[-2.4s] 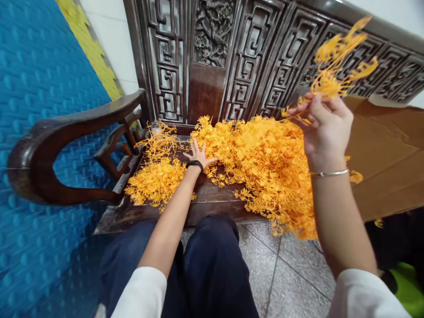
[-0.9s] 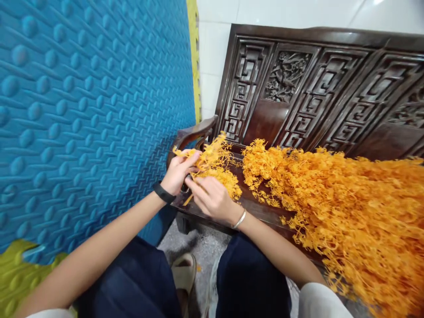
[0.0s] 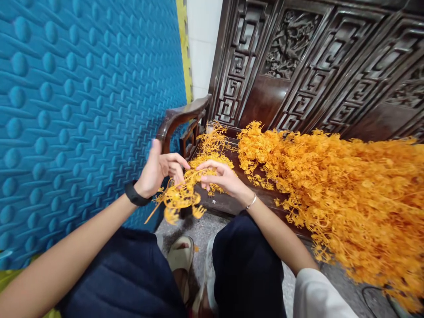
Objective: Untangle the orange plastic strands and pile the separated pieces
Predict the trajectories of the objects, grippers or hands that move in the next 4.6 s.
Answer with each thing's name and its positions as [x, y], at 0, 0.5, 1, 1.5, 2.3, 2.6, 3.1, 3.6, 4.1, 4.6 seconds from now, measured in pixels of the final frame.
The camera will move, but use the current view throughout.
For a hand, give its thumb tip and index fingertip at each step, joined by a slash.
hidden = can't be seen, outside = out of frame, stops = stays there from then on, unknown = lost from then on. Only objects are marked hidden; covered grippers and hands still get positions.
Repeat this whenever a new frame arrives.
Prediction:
tangled orange plastic sprig: [183, 193] [185, 200] [183, 203] [180, 202] [185, 204] [184, 204] [190, 205] [187, 197] [189, 199] [183, 198]
left hand: [159, 138]/[189, 170] [203, 176]/[198, 185] [201, 177]/[200, 178] [201, 178]/[193, 185] [205, 175]/[201, 182] [204, 177]/[201, 184] [204, 178]/[199, 189] [202, 169]/[201, 173] [202, 170]/[202, 173] [199, 168]/[200, 171]
right hand: [199, 180]/[196, 171] [202, 180]/[198, 168] [202, 177]/[201, 167] [205, 173]/[205, 169] [203, 176]/[204, 169] [205, 174]/[204, 169] [212, 165]/[215, 163] [216, 158]/[213, 157] [212, 163]/[204, 158] [210, 167]/[202, 159]

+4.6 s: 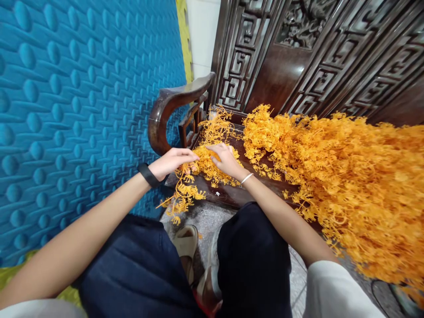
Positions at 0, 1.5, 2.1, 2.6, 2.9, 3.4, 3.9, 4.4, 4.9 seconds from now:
tangled orange plastic sprig: [184, 191] [184, 187] [198, 188] [192, 188] [197, 188] [194, 191] [189, 183] [198, 187] [201, 188]
left hand: [200, 158]/[201, 161] [199, 149]/[199, 148] [206, 151]/[203, 160] [199, 155]/[197, 162] [205, 158]/[203, 166] [204, 156]/[202, 162] [195, 145]/[196, 149] [213, 167]/[207, 164] [206, 164]/[204, 173]
right hand: [213, 156]/[204, 148] [199, 150]/[198, 162] [207, 148]/[208, 150] [222, 144]/[226, 142] [208, 149]/[210, 150] [217, 143]/[214, 142] [207, 174]/[202, 165] [206, 162]/[212, 156] [203, 152]/[211, 148]

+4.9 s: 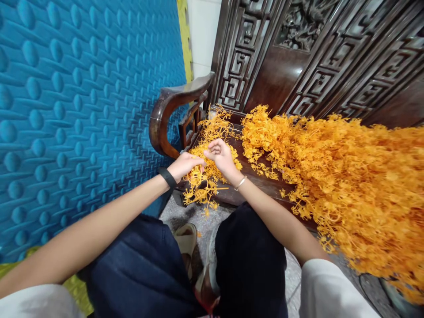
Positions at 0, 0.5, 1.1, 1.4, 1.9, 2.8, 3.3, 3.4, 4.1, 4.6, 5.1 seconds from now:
tangled orange plastic sprig: [201, 186] [204, 181] [217, 223] [212, 219] [207, 206] [195, 177] [198, 178] [198, 180] [199, 168] [202, 185] [199, 180]
left hand: [205, 163]/[204, 172] [208, 155]/[206, 160] [230, 192]/[225, 203] [227, 195]/[222, 204] [222, 182]/[218, 191] [200, 146]/[193, 154] [204, 149]/[198, 156] [206, 161]/[202, 157] [200, 149]/[200, 143] [205, 157]/[206, 164] [204, 167]/[205, 147]
right hand: [202, 151]/[210, 148] [209, 145]/[214, 138] [241, 134]/[248, 133] [212, 145]/[212, 144] [210, 148]/[208, 148] [198, 172]/[191, 160] [207, 153]/[209, 152] [209, 151]/[211, 150] [218, 146]/[218, 149] [209, 157]/[206, 151] [208, 156]/[211, 155]

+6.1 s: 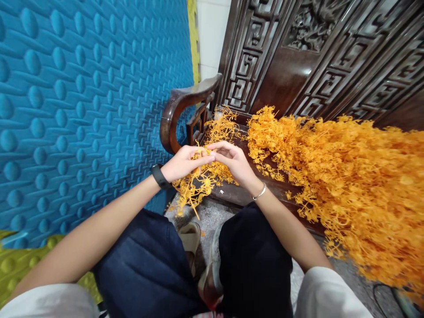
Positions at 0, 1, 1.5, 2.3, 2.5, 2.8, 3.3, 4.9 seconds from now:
left hand: [217, 159]/[211, 165] [218, 164]/[209, 171] [213, 159]/[206, 167] [211, 160]/[205, 151] [215, 172]/[214, 145] [212, 174]/[211, 165] [213, 164]/[210, 170] [211, 160]/[203, 167]
right hand: [212, 154]/[210, 149] [238, 146]/[240, 146] [242, 173]/[239, 171] [213, 167]/[214, 165] [213, 161]/[215, 159] [212, 163]/[215, 163] [218, 151]/[222, 154] [242, 170]/[238, 169]

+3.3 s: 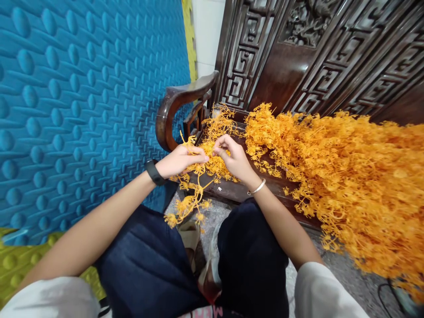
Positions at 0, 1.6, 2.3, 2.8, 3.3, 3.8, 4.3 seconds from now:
tangled orange plastic sprig: [192, 185] [194, 183] [200, 171] [200, 163] [198, 163] [194, 181] [187, 180]
left hand: [209, 161]/[206, 167] [207, 157]/[199, 164] [207, 151]/[205, 155] [211, 162]/[209, 153] [207, 148]/[208, 156] [221, 169]/[210, 180] [214, 161]/[200, 178]
right hand: [214, 149]/[217, 151] [239, 167]/[235, 166] [219, 154]/[216, 154] [210, 153]/[206, 149] [217, 145]/[216, 148] [210, 150]/[204, 148] [212, 162]/[215, 167]

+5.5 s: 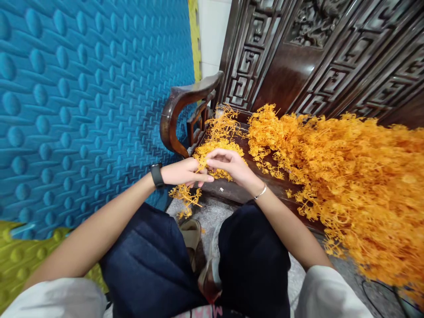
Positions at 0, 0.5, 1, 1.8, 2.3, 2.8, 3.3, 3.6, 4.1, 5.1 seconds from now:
tangled orange plastic sprig: [190, 186] [189, 186] [184, 188] [190, 183] [190, 185] [197, 185] [201, 178] [201, 172] [198, 166] [199, 172]
left hand: [216, 180]/[200, 188] [215, 158]/[207, 165] [212, 158]/[209, 166] [208, 157]/[205, 166] [208, 158]/[206, 164] [207, 155]/[212, 149] [204, 150]/[205, 137] [200, 144]/[201, 130] [194, 141]/[196, 121] [200, 143]/[201, 145]
right hand: [206, 163]/[205, 162] [219, 150]/[223, 150] [212, 154]/[214, 153] [228, 153]/[232, 151] [235, 158]/[235, 155] [233, 150]/[232, 149] [202, 176]/[214, 164] [205, 164]/[217, 160] [209, 159]/[207, 157] [211, 156]/[218, 154]

